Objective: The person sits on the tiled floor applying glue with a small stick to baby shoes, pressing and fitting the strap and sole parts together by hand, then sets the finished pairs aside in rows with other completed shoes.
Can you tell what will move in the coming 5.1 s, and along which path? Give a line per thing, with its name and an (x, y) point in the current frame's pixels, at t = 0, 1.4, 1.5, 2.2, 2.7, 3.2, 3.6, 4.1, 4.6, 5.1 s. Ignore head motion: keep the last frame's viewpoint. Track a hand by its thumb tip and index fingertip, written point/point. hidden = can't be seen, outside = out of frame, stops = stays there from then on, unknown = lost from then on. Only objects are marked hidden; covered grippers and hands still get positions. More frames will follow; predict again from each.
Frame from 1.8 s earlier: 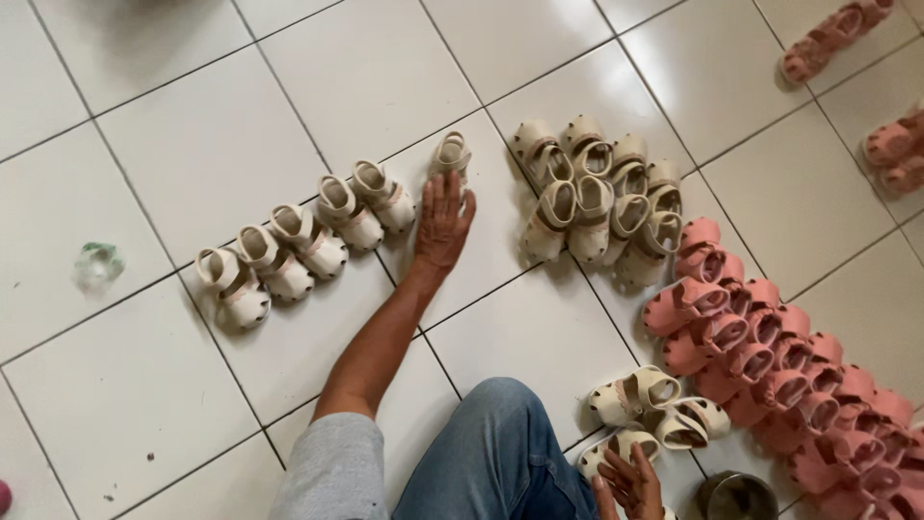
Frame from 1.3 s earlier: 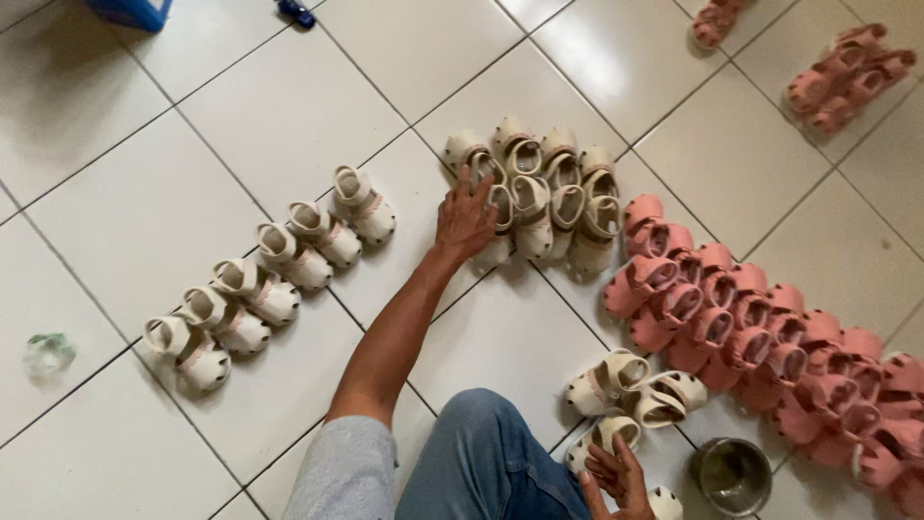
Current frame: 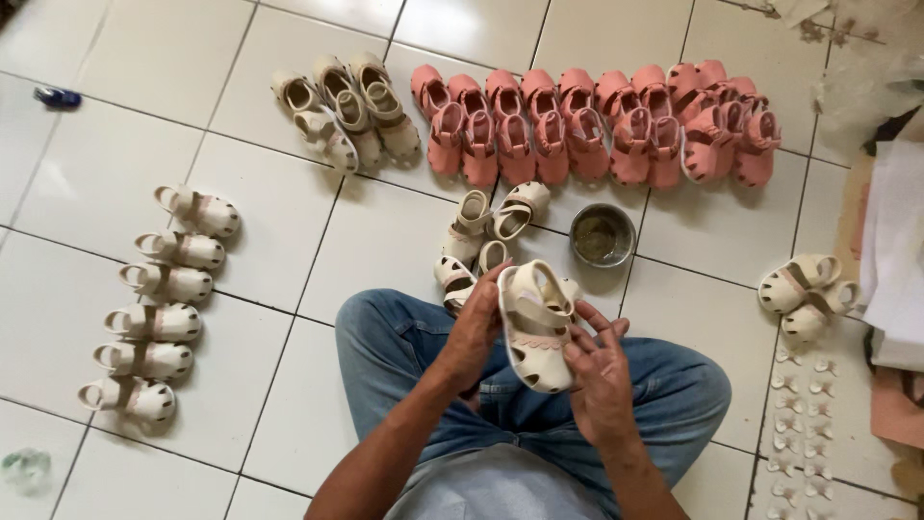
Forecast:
cream baby shoe: (536, 326) (523, 322) (522, 325) (532, 325) (535, 323) (534, 330) (501, 325) (476, 310) (473, 302) (477, 318)
left hand: (488, 286)/(512, 267) (503, 259)/(511, 252) (500, 259)/(519, 259) (536, 279)/(520, 251) (544, 295)/(526, 259) (550, 308)/(528, 259) (482, 292)/(488, 267) (439, 280)/(471, 272) (440, 284)/(467, 259) (436, 294)/(472, 261)
right hand: (568, 351)/(578, 309) (545, 359)/(602, 315) (554, 367)/(616, 324) (574, 344)/(613, 286) (571, 334)/(607, 283) (559, 334)/(604, 280) (538, 324)/(572, 273) (564, 257)/(587, 236) (576, 254)/(594, 254) (601, 364)/(526, 316)

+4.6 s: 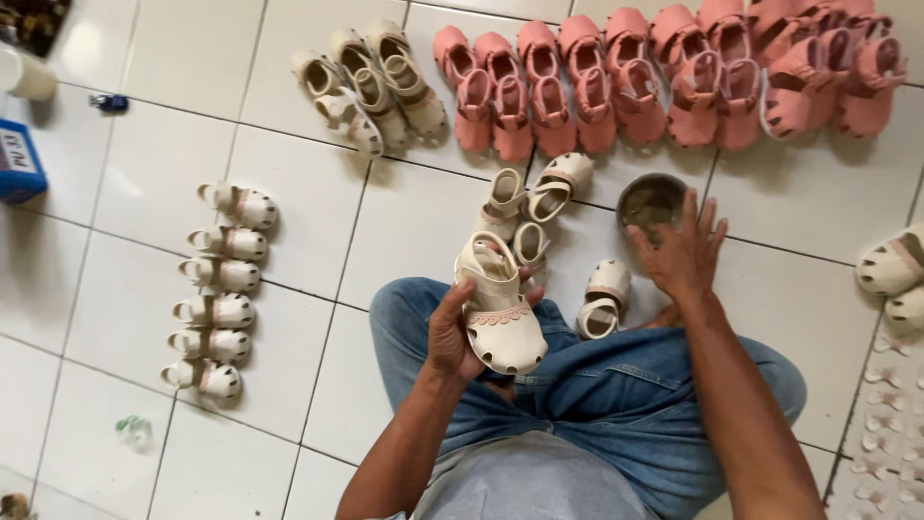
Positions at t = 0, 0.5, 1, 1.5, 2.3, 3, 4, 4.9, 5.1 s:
cream baby shoe: (497, 306) (495, 333) (507, 351) (512, 343) (514, 348) (508, 321) (273, 164) (257, 171) (257, 171)
cream baby shoe: (316, 75) (316, 75) (316, 75) (316, 75) (316, 75) (316, 75) (316, 75) (340, 132) (385, 211)
cream baby shoe: (351, 123) (351, 123) (351, 123) (351, 123) (351, 123) (351, 123) (351, 123) (384, 192) (429, 286)
left hand: (466, 282)/(496, 250) (456, 300)/(498, 258) (474, 312)/(505, 264) (492, 306)/(504, 262) (492, 309)/(503, 270) (519, 290)/(500, 252) (432, 278)/(385, 267) (412, 282)/(364, 268) (389, 270)/(349, 256)
right hand: (626, 230)/(648, 226) (633, 385)/(554, 321) (619, 398)/(534, 324) (575, 413)/(542, 322) (633, 377)/(556, 315) (564, 348)/(592, 256) (315, 190)/(311, 126) (409, 192)/(385, 127) (448, 286)/(431, 225)

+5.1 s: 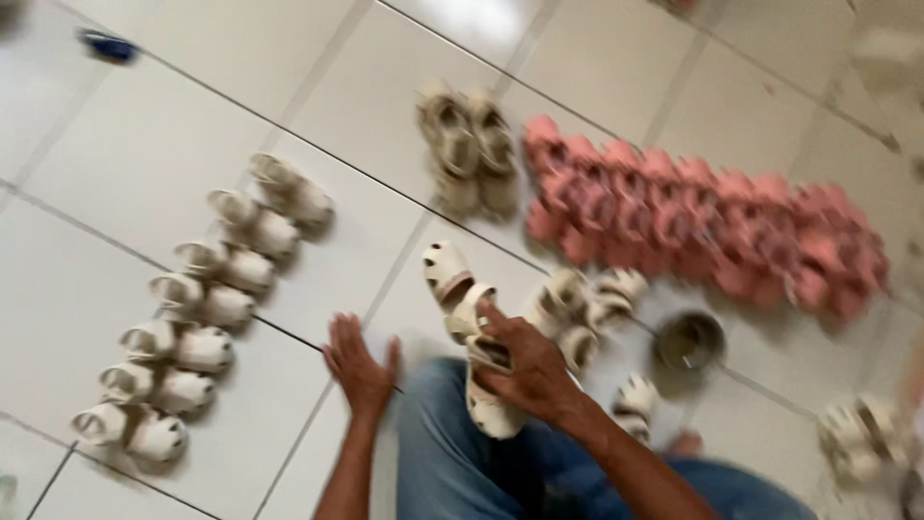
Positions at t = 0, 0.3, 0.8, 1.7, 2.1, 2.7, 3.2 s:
cream baby shoe: (456, 289) (497, 367) (519, 397) (604, 518) (616, 504) (602, 474) (644, 518)
cream baby shoe: (492, 386) (526, 484) (615, 394) (685, 464) stops
left hand: (395, 330)/(351, 304) (482, 334)/(480, 305) (448, 344)/(494, 326) (567, 432)/(600, 439) (589, 432)/(574, 389) (559, 390)/(566, 372) (588, 420)/(592, 390)
right hand: (478, 372)/(484, 308) (499, 462)/(512, 400) (586, 373)/(634, 331) (643, 439)/(662, 389) (615, 477)/(643, 463) (626, 509)/outside outside

